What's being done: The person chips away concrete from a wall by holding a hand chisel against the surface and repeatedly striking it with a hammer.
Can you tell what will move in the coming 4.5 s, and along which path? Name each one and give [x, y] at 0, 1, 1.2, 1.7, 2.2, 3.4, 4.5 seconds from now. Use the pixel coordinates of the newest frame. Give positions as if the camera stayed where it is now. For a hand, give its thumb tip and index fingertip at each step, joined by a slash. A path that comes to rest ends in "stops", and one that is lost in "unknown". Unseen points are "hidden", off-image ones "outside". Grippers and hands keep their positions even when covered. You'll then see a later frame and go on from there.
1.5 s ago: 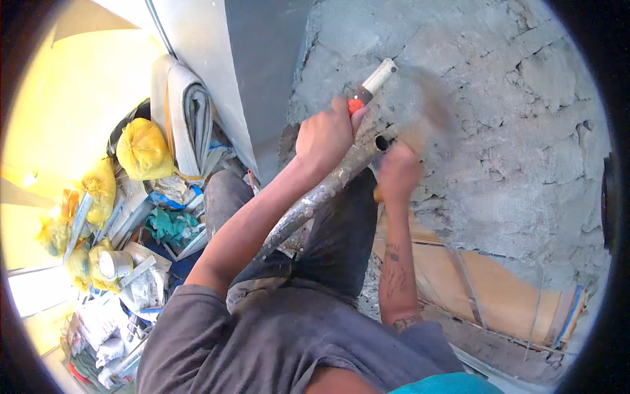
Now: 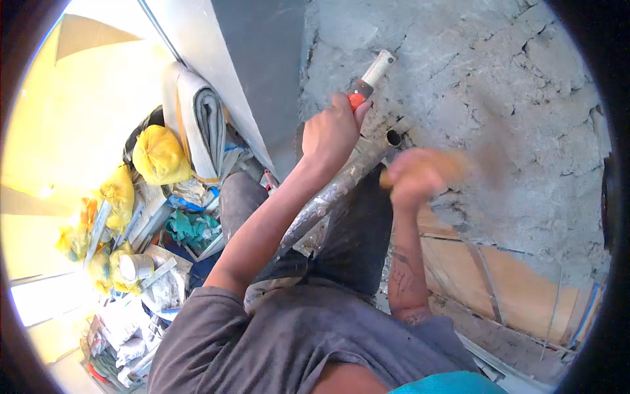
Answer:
claw hammer with wooden handle: [455, 164] [413, 110] [525, 177] [422, 138] [438, 155] [332, 122] [286, 150]
red and white handled chisel tool: [356, 99] [356, 97] [358, 98] [334, 130] [342, 129] [322, 113] [316, 116]
left hand: [365, 105]/[340, 112] [365, 105]/[341, 112] [366, 103]/[342, 112] [339, 137]/[322, 137] [344, 139]/[330, 138] [327, 118]/[315, 118] [320, 121]/[308, 124]
right hand: [443, 174]/[418, 164] [385, 143]/[391, 164] [448, 142]/[438, 165] [394, 167]/[398, 186] [405, 174]/[402, 196] [342, 155]/[370, 160] [320, 189]/[353, 175]

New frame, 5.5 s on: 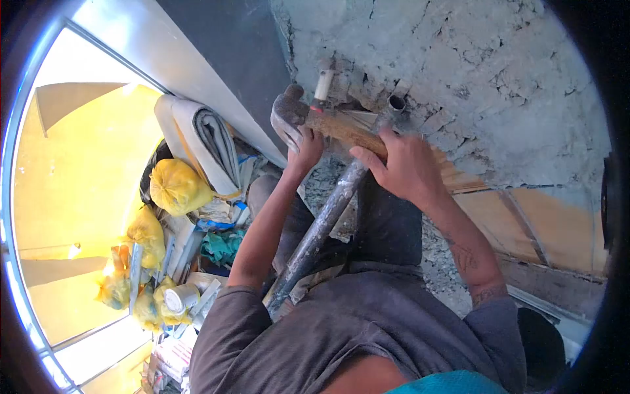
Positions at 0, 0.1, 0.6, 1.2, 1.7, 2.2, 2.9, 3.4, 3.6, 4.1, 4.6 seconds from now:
claw hammer with wooden handle: [330, 126] [326, 125] [332, 95] [296, 124] [302, 113] [307, 118] [418, 113] [286, 144] [336, 93] [339, 97] [338, 86]
red and white handled chisel tool: [317, 107] [309, 101] [314, 104] [315, 105] [312, 98] [304, 98] [324, 102] [313, 100] [316, 103] [312, 100] [316, 98]
left hand: [321, 128]/[316, 126] [312, 127]/[310, 125] [323, 109]/[310, 113] [336, 116]/[325, 110] [322, 119]/[320, 111] [306, 111]/[305, 110] [330, 110]/[316, 109] [317, 102]/[313, 111] [332, 108]/[323, 107] [318, 100]/[317, 106] [316, 96]/[316, 102]
right hand: [358, 150]/[385, 144] [354, 152]/[379, 145] [345, 118]/[369, 108] [329, 142]/[361, 127] [334, 134]/[367, 131] [335, 141]/[369, 131] [423, 139]/[407, 161] [331, 164]/[355, 139] [349, 115]/[375, 103] [355, 129]/[384, 110] [362, 107]/[389, 107]

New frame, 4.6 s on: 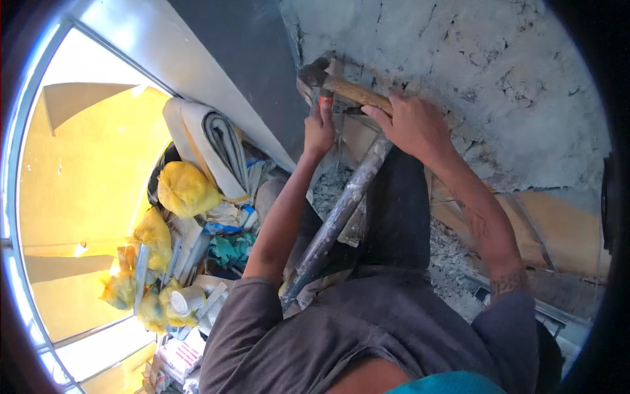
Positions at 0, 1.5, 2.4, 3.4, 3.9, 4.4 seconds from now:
claw hammer with wooden handle: [348, 90] [402, 81] [394, 118] [406, 92] [381, 84] [378, 92]
red and white handled chisel tool: [326, 101] [337, 102] [331, 104] [326, 103] [332, 86] [336, 86]
left hand: [325, 99]/[326, 106] [340, 107]/[331, 117] [335, 113]/[328, 123] [331, 110]/[315, 111] [338, 92]/[321, 96] [342, 93]/[324, 100]
right hand: [372, 110]/[398, 110] [404, 101]/[407, 120] [404, 139]/[413, 155] [384, 111]/[374, 132] [383, 97]/[371, 125] [379, 109]/[393, 131]

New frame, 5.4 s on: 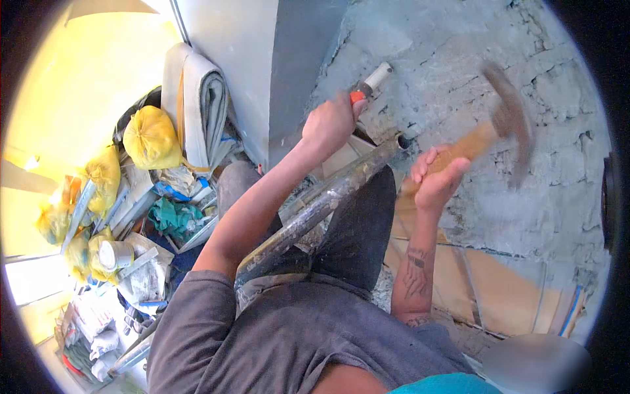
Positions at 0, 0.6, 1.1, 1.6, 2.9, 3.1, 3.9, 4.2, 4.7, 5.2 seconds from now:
claw hammer with wooden handle: [471, 147] [494, 171] [474, 159] [402, 116] [422, 129] [449, 165] [409, 126] [449, 158] [406, 121] [433, 119]
red and white handled chisel tool: [356, 97] [370, 107] [365, 105] [357, 107] [370, 112] [373, 111] [354, 114] [346, 119] [360, 98] [359, 99]
left hand: [361, 102]/[343, 109] [375, 115]/[354, 114] [370, 110]/[351, 113] [359, 109]/[345, 116] [377, 121]/[357, 118] [377, 120]/[355, 122] [362, 116]/[345, 122] [352, 126]/[334, 125] [366, 107]/[345, 103] [367, 107]/[344, 106]
right hand: [468, 160]/[431, 158] [498, 183]/[458, 164] [467, 165]/[436, 164] [411, 129]/[399, 148] [412, 144]/[408, 161] [425, 149]/[406, 161] [412, 134]/[402, 163] [451, 167]/[423, 171] [409, 134]/[395, 149] [429, 134]/[414, 161]

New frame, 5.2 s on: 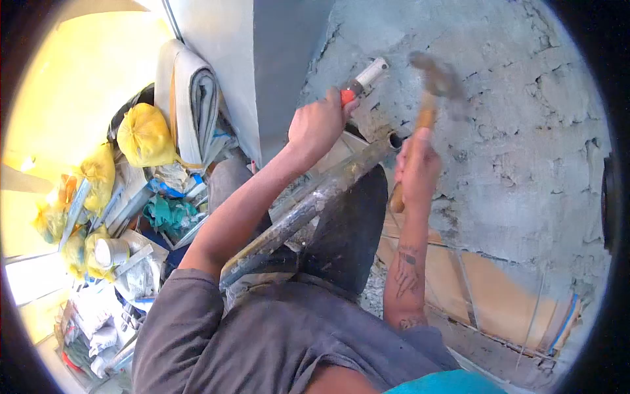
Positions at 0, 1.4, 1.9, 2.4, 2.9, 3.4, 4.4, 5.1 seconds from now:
claw hammer with wooden handle: [425, 118] [461, 175] [462, 140] [510, 163] [547, 236] [541, 257] [453, 145] [529, 245]
red and white handled chisel tool: [346, 97] [382, 100] [399, 95] [403, 93] stops
left hand: [354, 105]/[331, 104] [383, 113]/[367, 97] [403, 107]/[378, 97] [409, 107]/[382, 104] [414, 105]/[387, 105] [417, 103]/[389, 106] [407, 105]/[383, 106] [412, 108]/[387, 111]
right hand: [420, 135]/[404, 163] [461, 196]/[427, 176] [462, 154]/[429, 167] [518, 192]/[472, 173] [543, 232]/[505, 186] [531, 209]/[517, 188] [421, 132]/[417, 147] [496, 189]/[479, 201]

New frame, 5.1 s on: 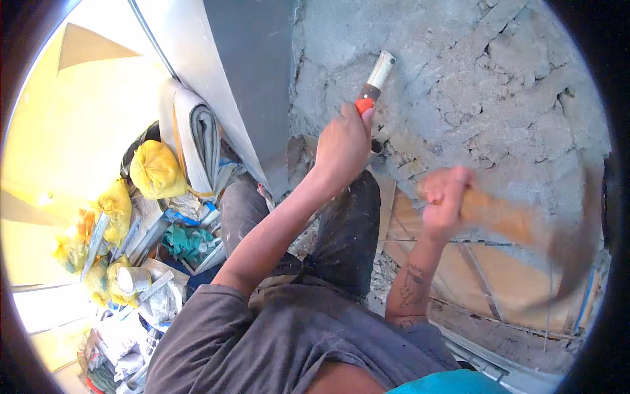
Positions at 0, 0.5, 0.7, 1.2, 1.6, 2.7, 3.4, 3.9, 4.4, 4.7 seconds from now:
claw hammer with wooden handle: [507, 221] [513, 194] [430, 151] [411, 135] [510, 251] [412, 139] [431, 118] [422, 117] [417, 129] [453, 164]
red and white handled chisel tool: [364, 104] [361, 108] [363, 106] [363, 107] [363, 106] [355, 102] [348, 104] [349, 103] [346, 112] [338, 112]
left hand: [370, 113]/[351, 121] [364, 121]/[349, 124] [365, 119]/[351, 123] [364, 119]/[350, 125] [367, 120]/[352, 125] [356, 117]/[341, 123] [352, 121]/[336, 128] [352, 122]/[338, 127] [349, 131]/[330, 135] [337, 127]/[321, 127]
right hand: [458, 171]/[444, 187] [453, 170]/[443, 190] [402, 146]/[397, 162] [392, 142]/[391, 157] [470, 189]/[450, 187] [378, 139]/[378, 151] [397, 146]/[399, 166] [391, 150]/[397, 173] [390, 154]/[392, 176] [445, 195]/[410, 186]

